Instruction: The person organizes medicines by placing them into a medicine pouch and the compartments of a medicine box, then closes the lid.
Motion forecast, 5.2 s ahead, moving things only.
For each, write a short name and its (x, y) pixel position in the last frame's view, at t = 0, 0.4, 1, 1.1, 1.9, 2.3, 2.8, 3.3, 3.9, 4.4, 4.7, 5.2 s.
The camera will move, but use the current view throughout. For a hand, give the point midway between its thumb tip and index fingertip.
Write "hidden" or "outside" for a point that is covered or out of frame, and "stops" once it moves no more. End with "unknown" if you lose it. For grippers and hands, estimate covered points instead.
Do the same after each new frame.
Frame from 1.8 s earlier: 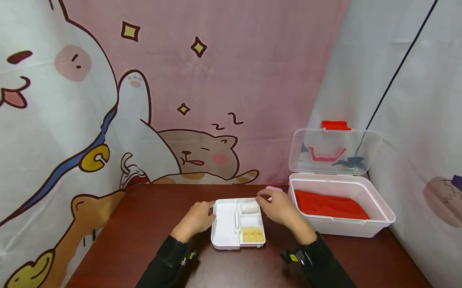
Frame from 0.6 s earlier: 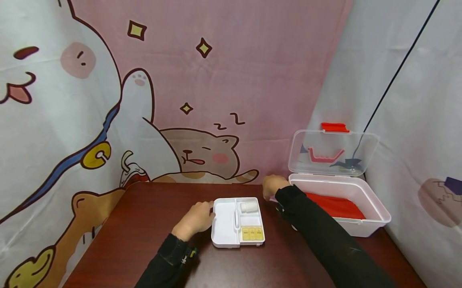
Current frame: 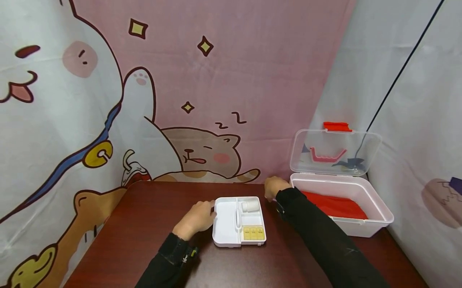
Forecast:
small pink pill case: hidden hidden (240, 186) (237, 187) (221, 210) (219, 218) (218, 223) (221, 223) (224, 222) (224, 222) (224, 222) (224, 212)
white compartment tray: (239, 221) (239, 221) (239, 221) (239, 221) (239, 221) (239, 221) (239, 221) (239, 221) (239, 221) (238, 220) (236, 219) (238, 209)
right hand: (273, 198) (269, 195) (245, 190) (241, 191) (224, 212) (224, 224) (224, 228) (222, 218) (260, 210) (263, 211) (262, 212) (264, 201)

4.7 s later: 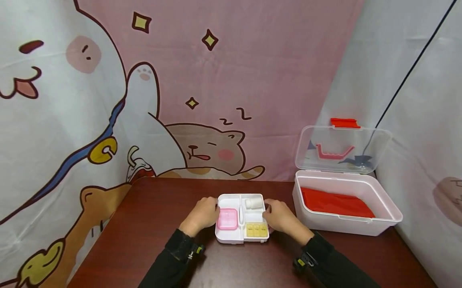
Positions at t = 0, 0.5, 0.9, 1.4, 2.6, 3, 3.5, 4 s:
small pink pill case: (227, 219) (228, 209) (252, 194) (294, 185) (316, 189) stops
white compartment tray: (242, 218) (244, 209) (270, 193) (312, 185) (334, 189) stops
left hand: (222, 209) (223, 199) (246, 185) (284, 179) (307, 185) stops
right hand: (267, 209) (269, 198) (295, 183) (338, 174) (359, 180) stops

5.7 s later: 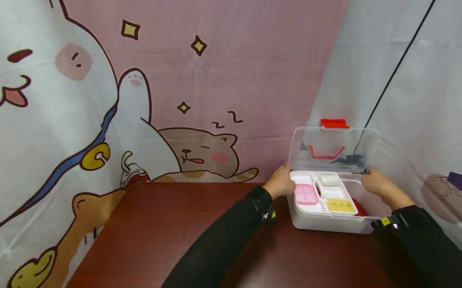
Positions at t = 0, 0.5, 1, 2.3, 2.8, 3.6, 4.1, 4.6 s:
small pink pill case: (305, 194) (305, 194) (300, 196) (244, 202) (219, 198) (214, 194) stops
white compartment tray: (322, 193) (322, 193) (317, 195) (259, 203) (234, 197) (231, 193) stops
white medicine box with clear lid and red latch: (338, 201) (338, 201) (335, 204) (277, 210) (251, 202) (244, 199) stops
left hand: (293, 173) (293, 170) (290, 170) (238, 178) (213, 175) (204, 173) (203, 183) (210, 188)

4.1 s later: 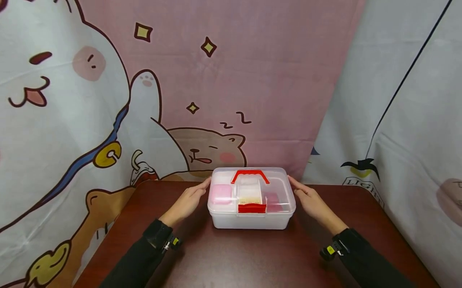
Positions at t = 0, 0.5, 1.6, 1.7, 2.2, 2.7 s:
left hand: (211, 183) (217, 187) (242, 201) (242, 201) (251, 204) (250, 206)
right hand: (294, 182) (292, 188) (267, 202) (267, 202) (257, 207) (257, 207)

